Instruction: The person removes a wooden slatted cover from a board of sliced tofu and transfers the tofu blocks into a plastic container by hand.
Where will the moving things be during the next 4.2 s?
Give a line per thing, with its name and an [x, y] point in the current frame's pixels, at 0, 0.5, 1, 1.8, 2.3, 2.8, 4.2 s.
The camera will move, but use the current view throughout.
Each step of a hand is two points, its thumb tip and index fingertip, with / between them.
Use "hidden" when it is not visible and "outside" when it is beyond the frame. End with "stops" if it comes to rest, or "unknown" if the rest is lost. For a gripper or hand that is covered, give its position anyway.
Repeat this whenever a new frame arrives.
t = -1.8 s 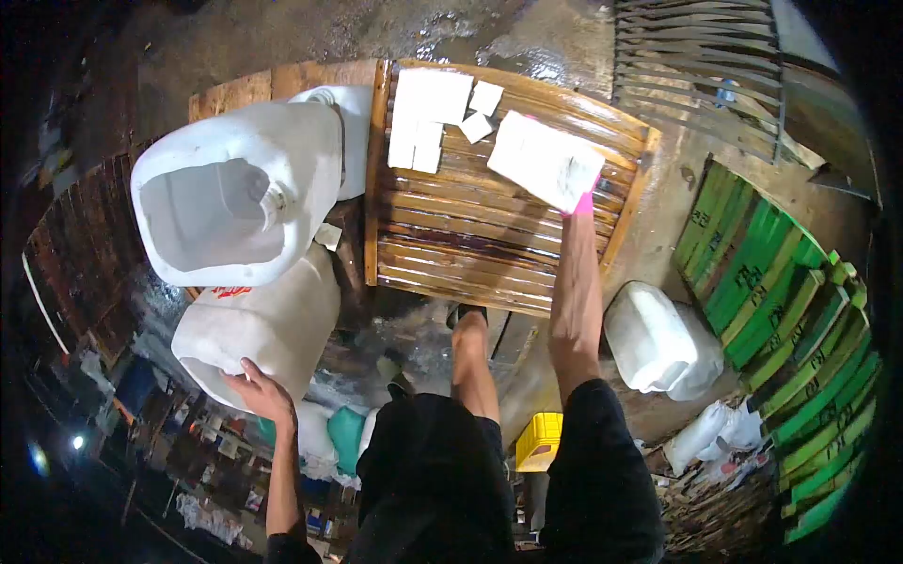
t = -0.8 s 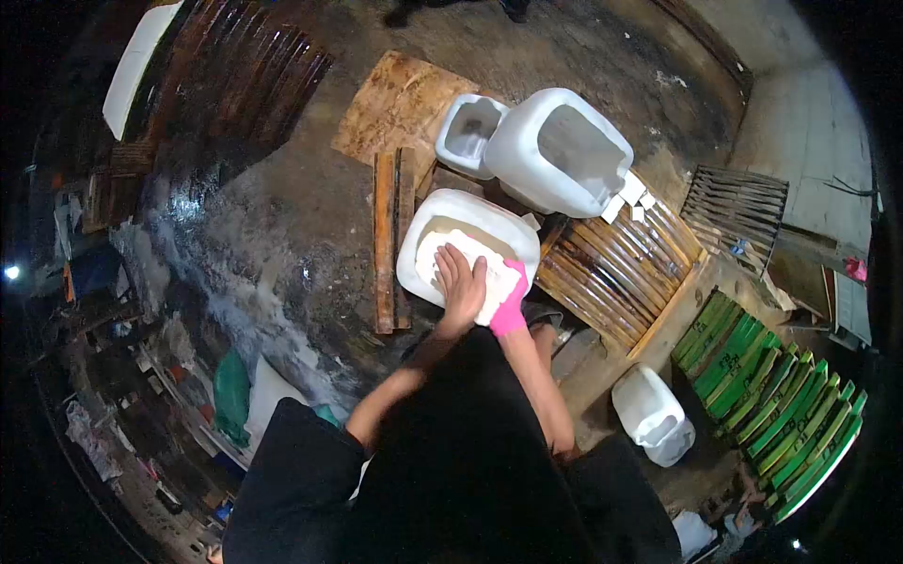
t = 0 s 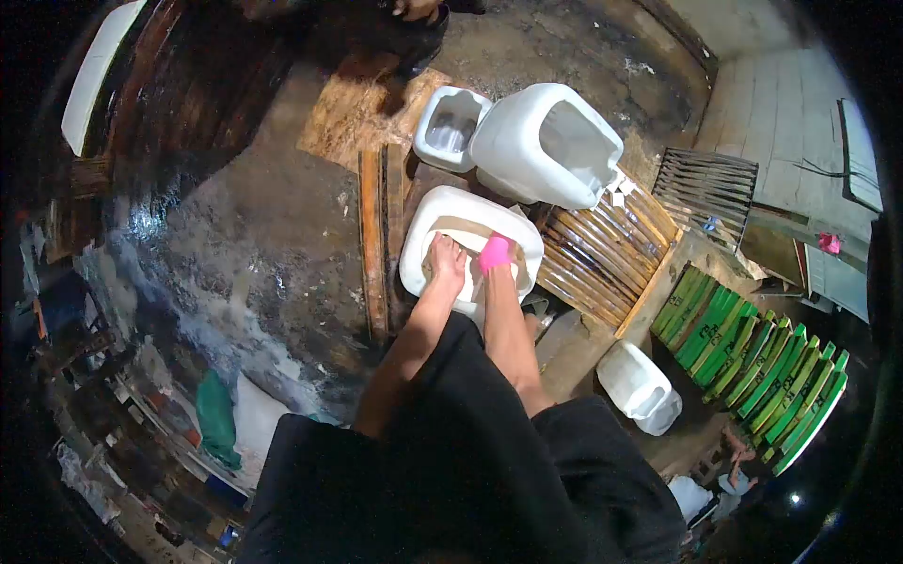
left hand: [441, 232]/[449, 231] [453, 238]/[461, 239] [479, 252]/[473, 243] [507, 263]/[471, 263] [513, 261]/[486, 263] [508, 269]/[489, 266] [466, 253]/[487, 252]
right hand: [491, 219]/[486, 217] [489, 234]/[489, 233] [559, 269]/[552, 262] [634, 187]/[641, 182] [629, 178]/[622, 177] [636, 205]/[628, 203] [486, 250]/[501, 243]

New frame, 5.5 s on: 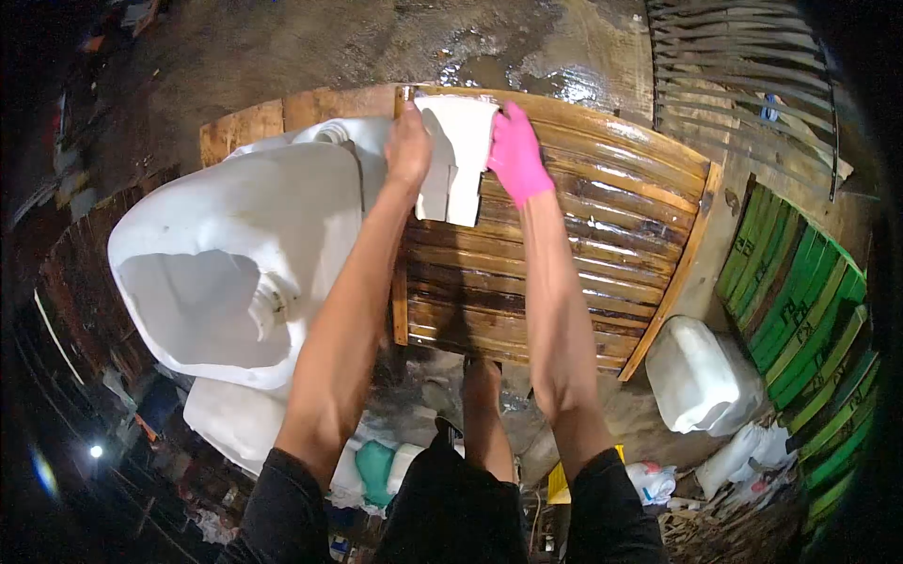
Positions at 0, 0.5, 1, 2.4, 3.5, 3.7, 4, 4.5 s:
medium batch of white tofu blocks: [456, 133] [506, 326] [227, 530] hidden hidden hidden hidden hidden
left hand: [408, 106]/[413, 117] [497, 386]/[406, 332] [236, 557]/[226, 523] [282, 472]/[271, 435] [277, 461]/[256, 425] [275, 473]/[251, 432] [287, 465]/[278, 431] [286, 454]/[269, 430]
right hand: [506, 105]/[472, 111] [586, 318]/[549, 298] [216, 557]/[209, 521] [272, 406]/[298, 398] [287, 459]/[259, 440] [275, 448]/[258, 436] [264, 440]/[264, 434] [241, 473]/[246, 459]

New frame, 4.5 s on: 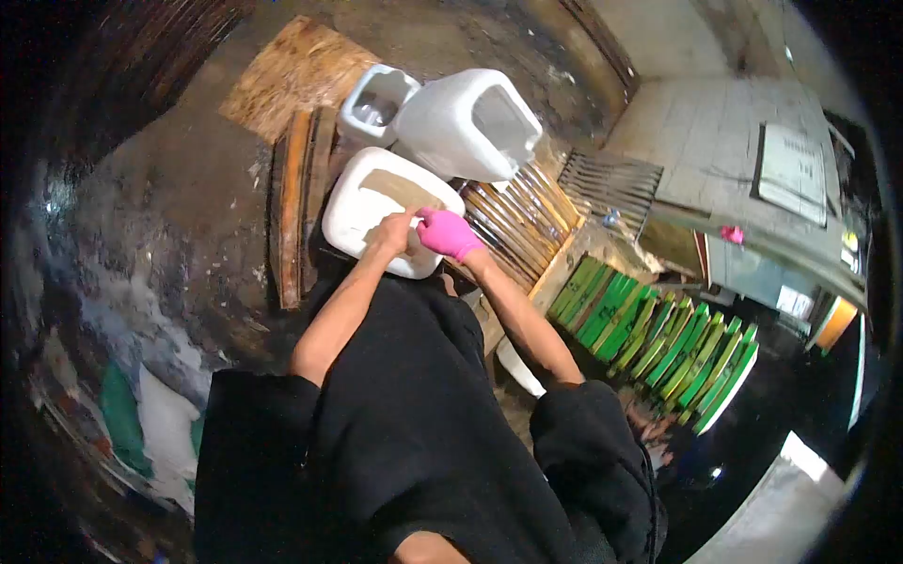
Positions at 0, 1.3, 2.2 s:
small batch of white tofu blocks: hidden [506, 174] [422, 242]
left hand: [409, 244]/[410, 218] [507, 158]/[495, 158] [349, 229]/[352, 225]
right hand: [423, 221]/[421, 217] [512, 173]/[507, 172] [428, 252]/[419, 231]

